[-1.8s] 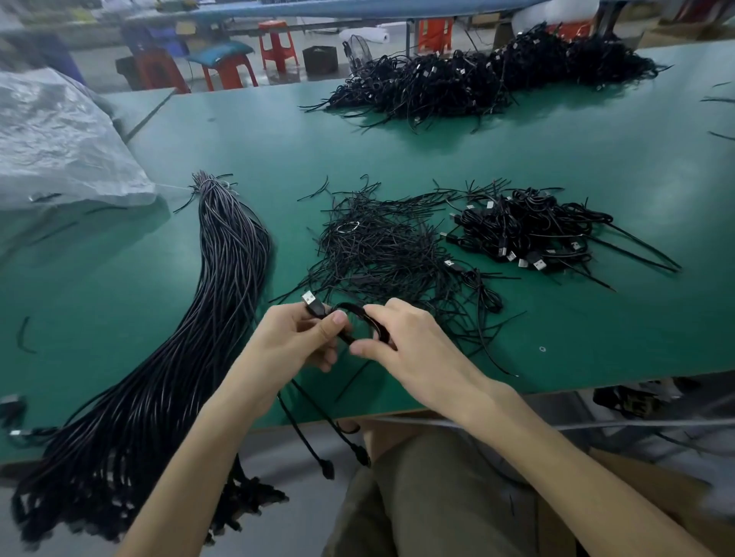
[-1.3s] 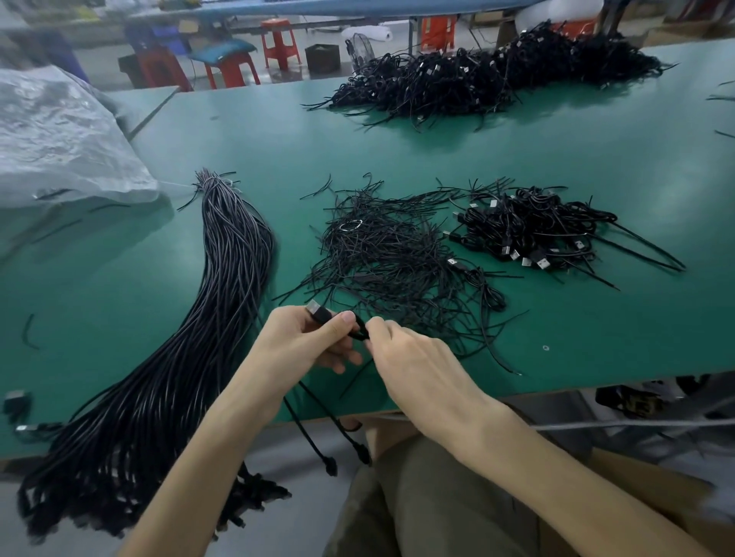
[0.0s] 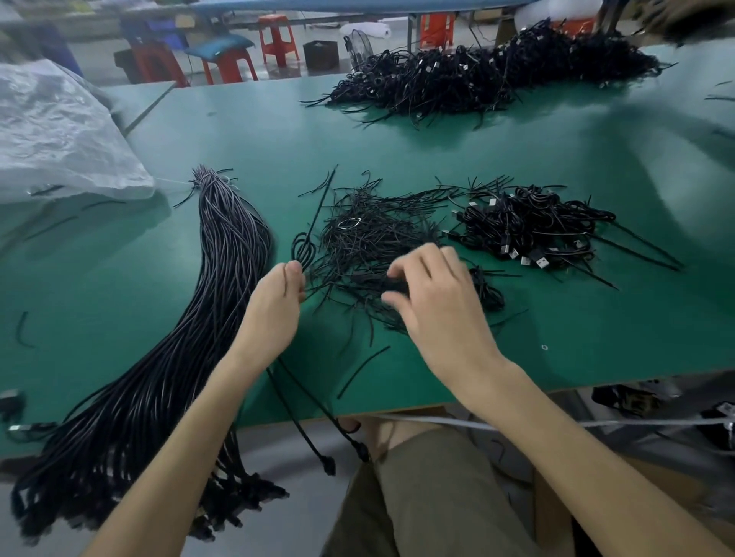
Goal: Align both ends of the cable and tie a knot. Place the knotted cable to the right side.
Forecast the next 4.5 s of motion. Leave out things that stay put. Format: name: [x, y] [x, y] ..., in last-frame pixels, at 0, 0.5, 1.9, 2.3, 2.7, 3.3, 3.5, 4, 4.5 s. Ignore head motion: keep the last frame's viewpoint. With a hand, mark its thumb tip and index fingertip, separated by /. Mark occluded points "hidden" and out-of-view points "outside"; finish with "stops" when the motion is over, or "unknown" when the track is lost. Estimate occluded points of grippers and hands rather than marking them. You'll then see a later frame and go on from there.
black USB cable: [302, 255] [312, 263] [374, 289] [377, 292] [382, 315] [374, 298] [375, 293] [369, 315] [357, 314]
black twist tie: hidden hidden [368, 304] [368, 306] [365, 328] [368, 316] [374, 312] [378, 318] [368, 310]
left hand: [296, 257]/[299, 296] [308, 271]/[310, 304] [361, 283]/[360, 321] [365, 290]/[359, 329] [372, 310]/[353, 350] [364, 293]/[356, 332] [364, 290]/[361, 330] [358, 308]/[365, 342] [358, 321]/[372, 297]
right hand: [386, 295]/[398, 273] [382, 328]/[392, 321] [367, 305]/[391, 291] [366, 310]/[371, 278] [355, 339]/[351, 296] [370, 318]/[371, 325] [378, 310]/[387, 324] [381, 317]/[395, 333] [367, 319]/[375, 334]

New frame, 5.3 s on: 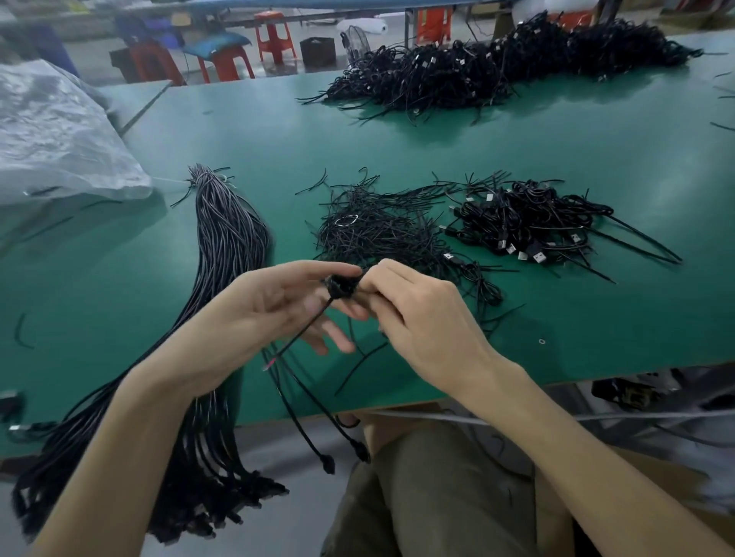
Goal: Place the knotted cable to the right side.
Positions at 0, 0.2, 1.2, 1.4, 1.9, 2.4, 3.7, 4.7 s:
black USB cable: [341, 286] [338, 277] [342, 308] [362, 299] hidden hidden hidden hidden
black USB cable: hidden hidden hidden hidden hidden [257, 286] [389, 278] [356, 318]
left hand: [324, 301]/[355, 279] [356, 290]/[358, 271] [349, 281]/[317, 323] [352, 271]/[342, 323] [254, 290]/[241, 287] [242, 273]/[230, 275] [313, 263]/[326, 264] [283, 250]/[298, 252]
right hand: [367, 288]/[368, 298] [356, 289]/[366, 300] [347, 320]/[357, 266] [368, 307]/[368, 278] [486, 245]/[504, 232] [478, 263]/[479, 238] [473, 259]/[473, 228] [364, 326]/[366, 359]

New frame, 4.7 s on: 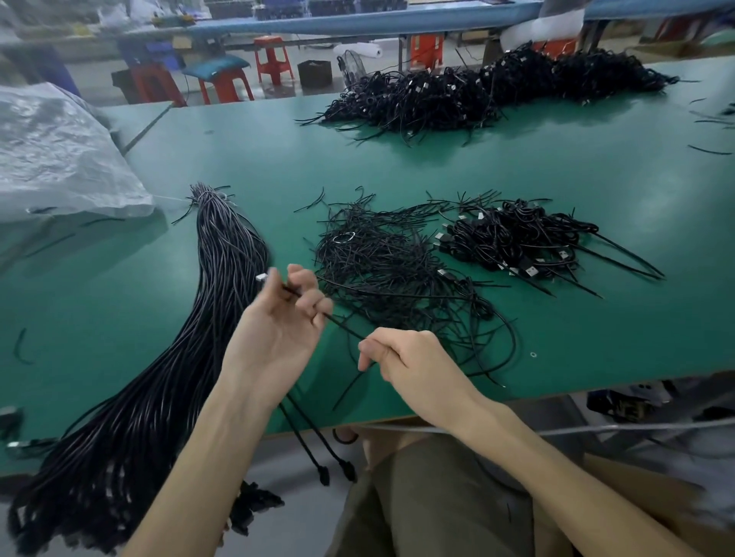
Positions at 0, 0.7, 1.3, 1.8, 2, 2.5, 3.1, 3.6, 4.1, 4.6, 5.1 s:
black USB cable: [354, 333] [391, 290] [367, 291] [331, 311] [335, 288] [347, 308] [330, 312] [335, 326] [343, 328] [349, 344] [354, 366]
left hand: [283, 267]/[298, 269] [374, 308]/[402, 301] [343, 274]/[354, 345] [304, 264]/[356, 258] [290, 237]/[306, 290] [330, 271]/[376, 270] [315, 280]/[336, 288] [332, 315]/[355, 315] [352, 326]/[367, 335] [356, 360]/[342, 351] [356, 359]/[338, 384]
right hand: [361, 340]/[364, 373] [383, 246]/[407, 307] [383, 288]/[416, 337] [346, 303]/[375, 357] [380, 284]/[404, 336] [361, 283]/[370, 336] [328, 334]/[337, 311] [339, 344]/[339, 322] [355, 352]/[338, 323] [351, 372]/[347, 344] [369, 368]/[362, 375]

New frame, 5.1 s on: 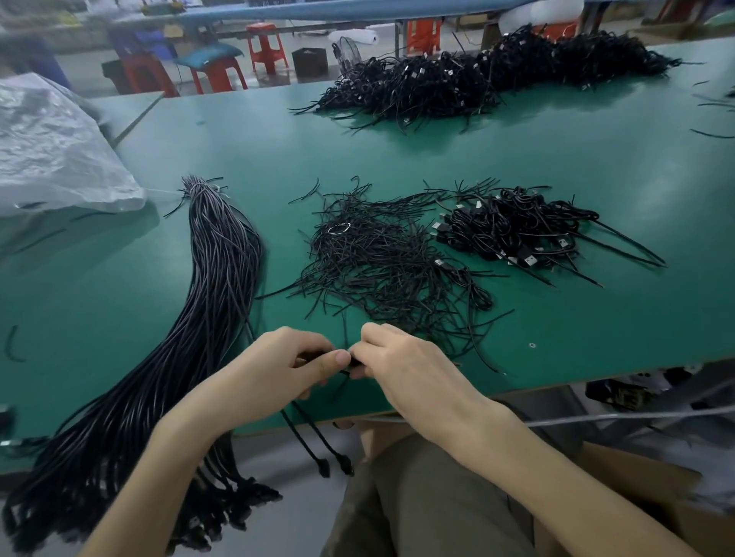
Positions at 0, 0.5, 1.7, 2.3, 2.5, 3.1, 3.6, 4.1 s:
black USB cable: [349, 359] [347, 356] [316, 289] [316, 286] [320, 282] [326, 282] [331, 287] [335, 296]
black twist tie: hidden hidden hidden hidden [415, 258] [371, 246] [342, 301] [337, 304]
left hand: [351, 353]/[333, 378] [342, 348]/[335, 368] [317, 277]/[327, 304] [316, 278]/[325, 307] [317, 279]/[326, 309] [322, 281]/[326, 312] [326, 283]/[329, 318] [332, 285]/[331, 326]
right hand: [365, 361]/[358, 368] [397, 371]/[369, 367] [418, 257]/[421, 255] [417, 256]/[418, 258] [417, 247]/[418, 250] [378, 246]/[378, 250] [348, 294]/[362, 289] [340, 305]/[358, 292]

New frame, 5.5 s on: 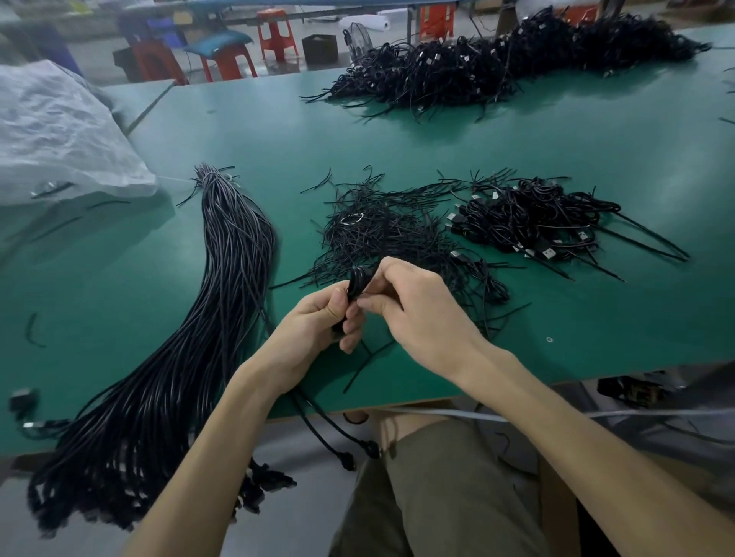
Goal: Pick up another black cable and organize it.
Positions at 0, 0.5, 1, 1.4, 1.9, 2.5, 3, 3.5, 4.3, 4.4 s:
black USB cable: [354, 293] [352, 300] [344, 284] [341, 249] [362, 274] [359, 300] [346, 357] [400, 314] hidden hidden
black USB cable: [310, 401] [310, 401] [310, 401] [310, 401] [310, 401] [310, 401] [310, 401] [310, 401] [278, 338] [327, 342]
black twist tie: [356, 301] [360, 301] [363, 285] [358, 263] [379, 286] [369, 293] hidden hidden hidden hidden
left hand: [348, 287]/[354, 316] [354, 278]/[360, 322] [367, 301]/[385, 272] [346, 236]/[342, 258] [341, 291]/[375, 239] [364, 268]/[348, 296] [383, 336]/[350, 369] [370, 277]/[377, 314] [278, 311]/[263, 324] [339, 323]/[325, 342]
right hand: [360, 298]/[371, 301] [365, 295]/[380, 316] [369, 281]/[360, 302] [365, 267]/[375, 298] [390, 287]/[402, 307] [371, 296]/[389, 318] [375, 336]/[394, 353] [416, 310]/[411, 319] [495, 266]/[511, 217] [460, 278]/[459, 228]

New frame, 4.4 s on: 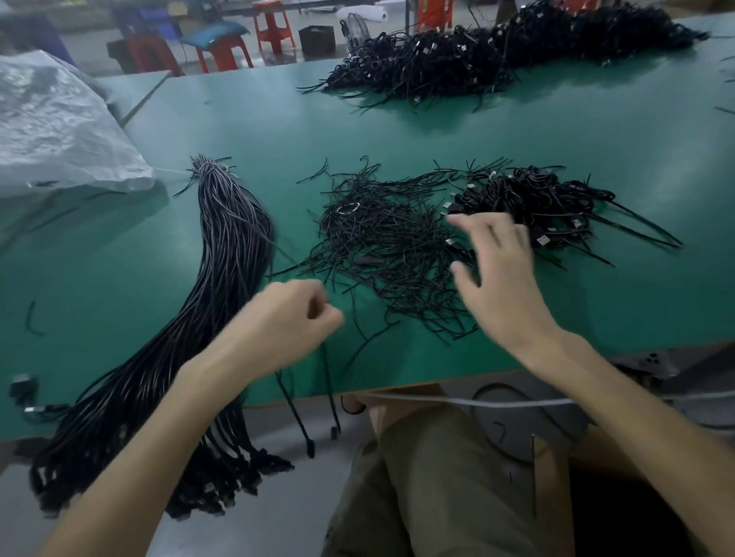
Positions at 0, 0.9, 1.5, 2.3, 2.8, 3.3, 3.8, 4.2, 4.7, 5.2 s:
black USB cable: [319, 322] [361, 298] [339, 344] [333, 291] [345, 281] [388, 288] [370, 279] [353, 293] [358, 282] [364, 306]
left hand: [334, 308]/[320, 327] [200, 234]/[242, 235] [278, 216]/[314, 250] [281, 228]/[346, 216] [320, 261]/[365, 267] [391, 282]/[416, 313] [317, 228]/[329, 234] [361, 248]/[378, 296] [369, 296]/[396, 294] [371, 310]/[351, 324]
right hand: [454, 264]/[453, 214] [447, 326]/[417, 318] [353, 379]/[348, 352] [358, 294]/[388, 361] [377, 228]/[367, 289] [399, 210]/[391, 271] [351, 280]/[382, 258] [360, 321]/[345, 285] [342, 315]/[342, 268] [359, 330]/[359, 324]

